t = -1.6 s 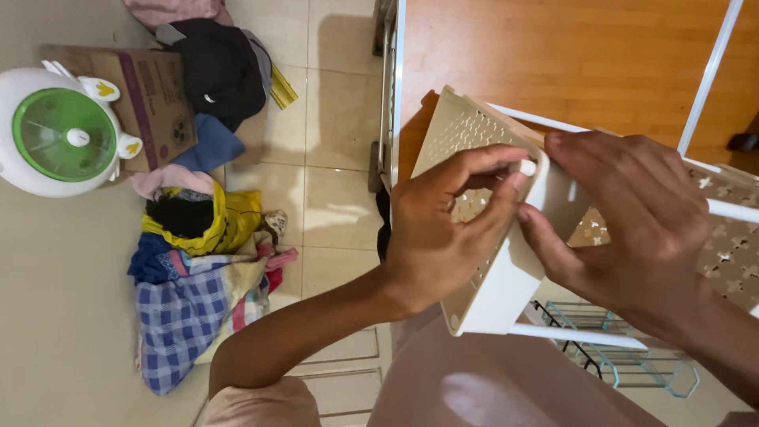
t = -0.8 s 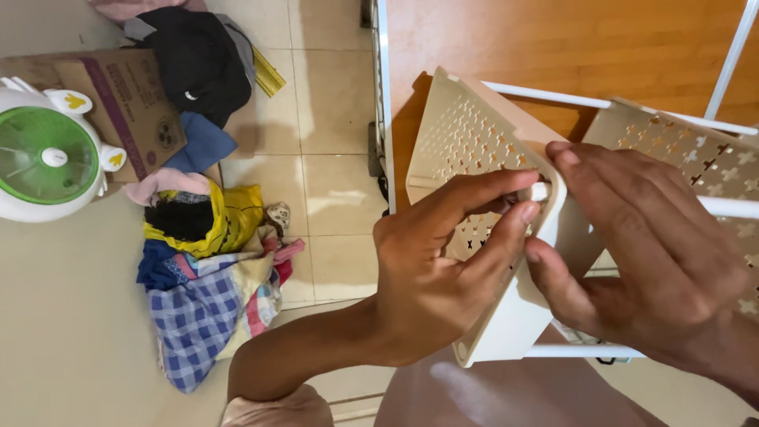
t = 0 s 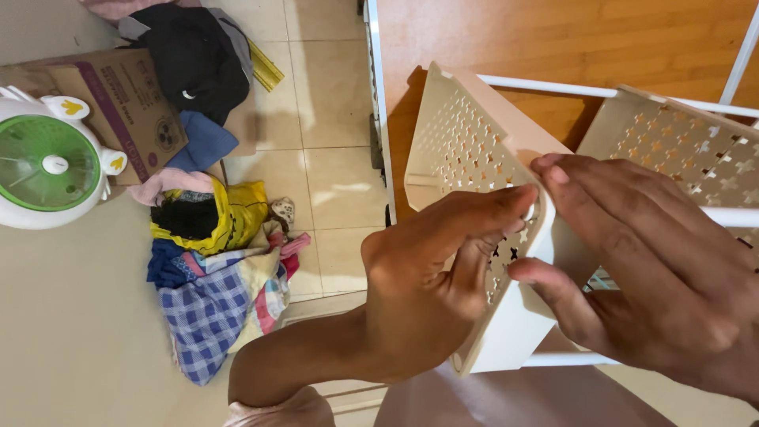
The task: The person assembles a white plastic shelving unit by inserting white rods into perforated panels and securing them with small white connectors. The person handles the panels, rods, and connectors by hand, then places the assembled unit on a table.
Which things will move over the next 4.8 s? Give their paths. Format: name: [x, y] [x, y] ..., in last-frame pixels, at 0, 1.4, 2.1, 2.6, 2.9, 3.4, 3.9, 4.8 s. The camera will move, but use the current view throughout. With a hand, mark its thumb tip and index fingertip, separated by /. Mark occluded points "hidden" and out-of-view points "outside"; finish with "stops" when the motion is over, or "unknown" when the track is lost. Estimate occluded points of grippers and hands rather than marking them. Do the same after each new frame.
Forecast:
left hand: [485, 219]/[512, 197] [523, 286]/[488, 206] [576, 414]/[547, 349] outside outside outside outside outside
right hand: [506, 265]/[546, 167] [515, 263]/[534, 204] [611, 354]/[703, 325] outside outside outside outside outside

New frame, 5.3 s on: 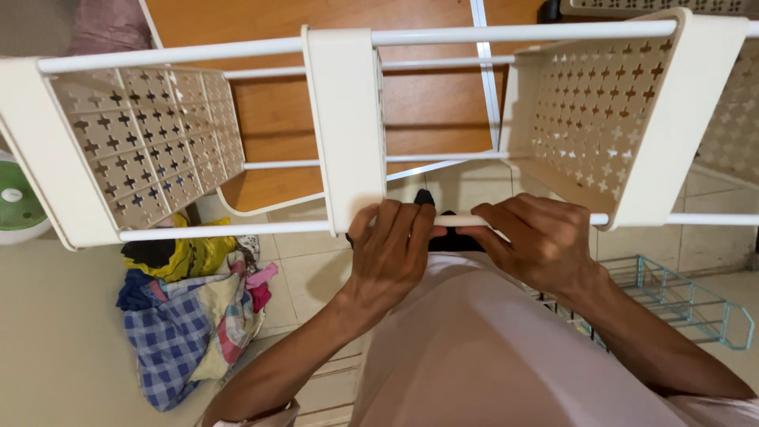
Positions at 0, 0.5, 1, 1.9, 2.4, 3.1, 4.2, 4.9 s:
white plastic shelving unit: [451, 130] [451, 130] [451, 130] outside hidden hidden hidden hidden
left hand: [440, 219]/[429, 204] [451, 222]/[437, 205] [449, 223]/[432, 203] [211, 143]/[106, 72] unknown
right hand: [469, 225]/[481, 212] [477, 225]/[496, 208] [479, 219]/[512, 202] [377, 93]/[416, 32] unknown

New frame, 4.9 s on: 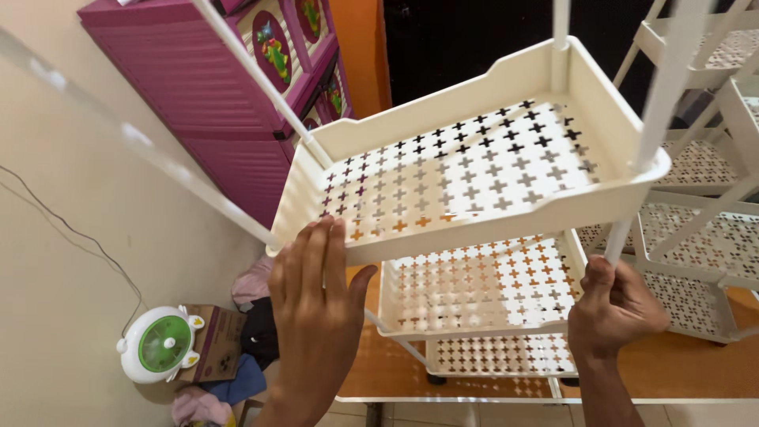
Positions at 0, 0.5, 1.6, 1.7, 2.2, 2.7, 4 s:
white plastic shelving unit: [457, 219] [473, 229] [501, 253] [504, 257] [510, 290] [510, 305] [510, 305]
left hand: [371, 267]/[333, 223] [371, 281]/[365, 239] [414, 313]/[432, 273] [436, 317]/[434, 282] [449, 346]/[440, 315] [449, 368]/[441, 337] [436, 400]/[440, 365]
right hand: [603, 255]/[593, 258] [617, 265]/[598, 274] [637, 311]/[621, 309] [627, 318]/[638, 309] [634, 365]/[727, 356] [638, 388]/[709, 370] [675, 412]/[717, 395]

